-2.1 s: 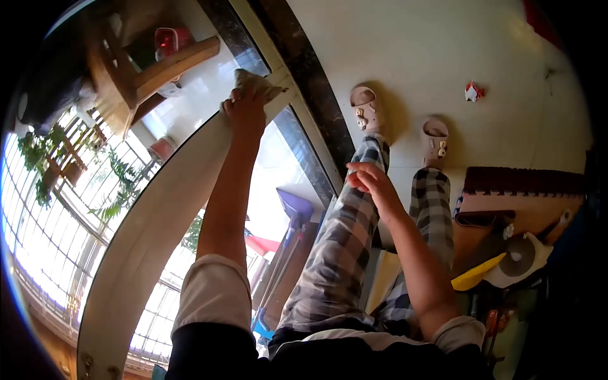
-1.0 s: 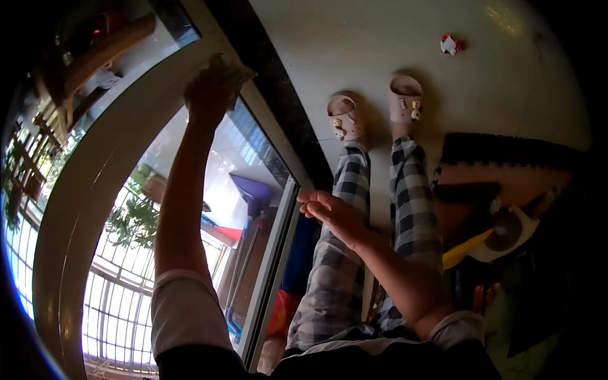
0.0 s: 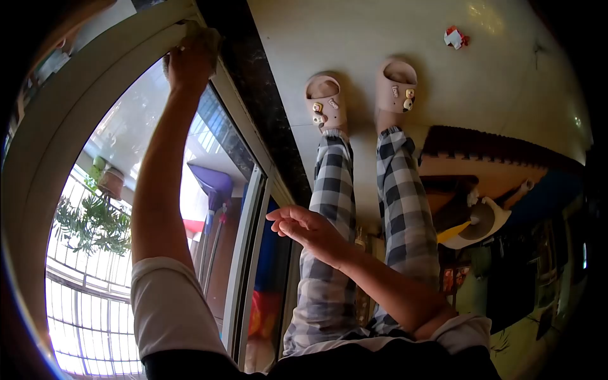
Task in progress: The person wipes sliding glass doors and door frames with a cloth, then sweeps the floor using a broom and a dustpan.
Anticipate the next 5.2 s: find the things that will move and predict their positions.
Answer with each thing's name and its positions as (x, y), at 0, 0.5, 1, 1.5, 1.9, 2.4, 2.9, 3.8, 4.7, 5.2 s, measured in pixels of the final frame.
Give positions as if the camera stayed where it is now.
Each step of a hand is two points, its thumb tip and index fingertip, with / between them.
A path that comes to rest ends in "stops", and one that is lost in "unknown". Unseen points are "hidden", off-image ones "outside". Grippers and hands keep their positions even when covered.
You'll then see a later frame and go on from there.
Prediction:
grey-beige cleaning cloth: (201, 40) (258, 131) (251, 181) (292, 318) hidden outside outside outside hidden hidden
sliding glass door panel: (119, 204) (119, 204) (119, 204) (119, 204) (119, 204) (119, 204) (63, 330) (128, 377) outside outside
left hand: (200, 58)/(201, 48) (257, 145)/(257, 137) (256, 201)/(262, 183) (268, 330)/(279, 311) unknown
right hand: (280, 223)/(269, 217) (286, 229)/(271, 222) (355, 204)/(342, 193) (454, 293)/(451, 278) unknown

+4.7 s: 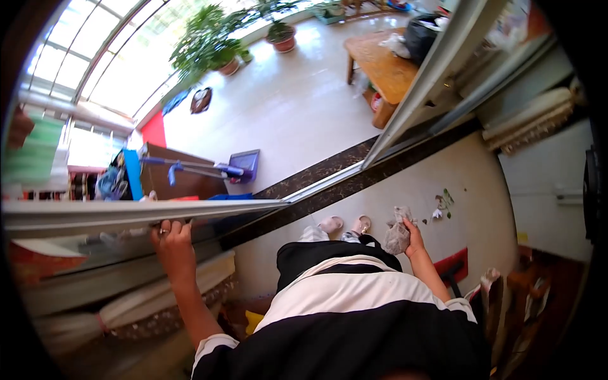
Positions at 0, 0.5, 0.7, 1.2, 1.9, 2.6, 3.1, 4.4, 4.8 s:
grey-beige cleaning cloth: (398, 233) (408, 245) (408, 264) (379, 278) (362, 301) (337, 346) (343, 354) (438, 350) (480, 321)
purple broom with long handle: (204, 168) (204, 168) (204, 168) (208, 161) (262, 163) (340, 211) (390, 258) (446, 325) (453, 327)
purple long-handled dustpan: (244, 165) (244, 165) (244, 165) (245, 164) (276, 164) (343, 196) (374, 235) (407, 263) (401, 262)
left hand: (186, 229)/(187, 227) (236, 147)/(227, 151) (186, 153)/(176, 158) (188, 159)/(179, 166) (239, 135)/(238, 134) (311, 170)/(314, 162) (384, 235)/(395, 221) (439, 332)/(448, 314) (443, 343)/(444, 324)
right hand: (403, 218)/(397, 217) (416, 231)/(413, 229) (421, 255)/(415, 252) (391, 275)/(387, 270) (374, 302)/(374, 299) (347, 354)/(345, 349) (351, 362)/(352, 356) (441, 358)/(442, 354) (476, 332)/(470, 332)

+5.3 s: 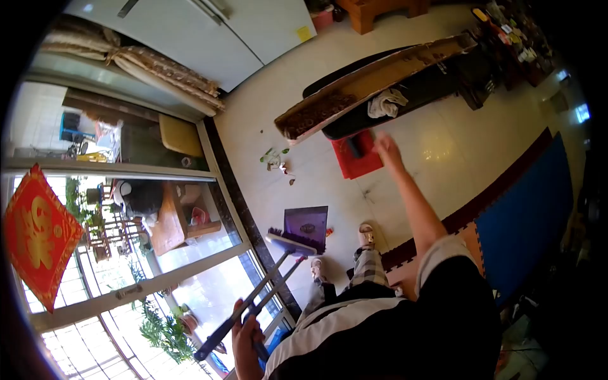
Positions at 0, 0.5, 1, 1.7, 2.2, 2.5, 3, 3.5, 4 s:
purple broom with long handle: (276, 266) (254, 275) (298, 317) (428, 200) (430, 219) (457, 210) (391, 227) (383, 236) (333, 253)
purple long-handled dustpan: (306, 228) (276, 252) (304, 263) (343, 234) (349, 228) (349, 226) (344, 224) (322, 236) (272, 251)
left hand: (254, 318)/(241, 303) (261, 289)/(261, 273) (254, 299)/(245, 274) (294, 278)/(285, 263) (305, 263)/(299, 252) (302, 257)/(299, 247) (296, 249)/(294, 238) (267, 264)/(267, 255) (219, 288)/(220, 277)
right hand: (376, 140)/(375, 133) (222, 313)/(233, 311) (355, 347)/(350, 346) (434, 263)/(440, 246) (444, 284)/(448, 269) (452, 249)/(452, 245) (393, 282)/(399, 267) (393, 298)/(396, 284) (360, 311)/(365, 297)

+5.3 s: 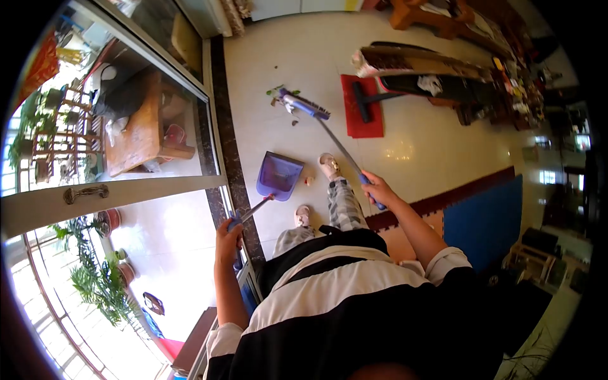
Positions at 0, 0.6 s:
purple broom with long handle: (323, 124) (302, 54)
purple long-handled dustpan: (279, 177) (286, 113)
left hand: (241, 225)/(237, 218) (269, 157)/(261, 160)
right hand: (363, 187)/(363, 170) (311, 76)/(311, 75)

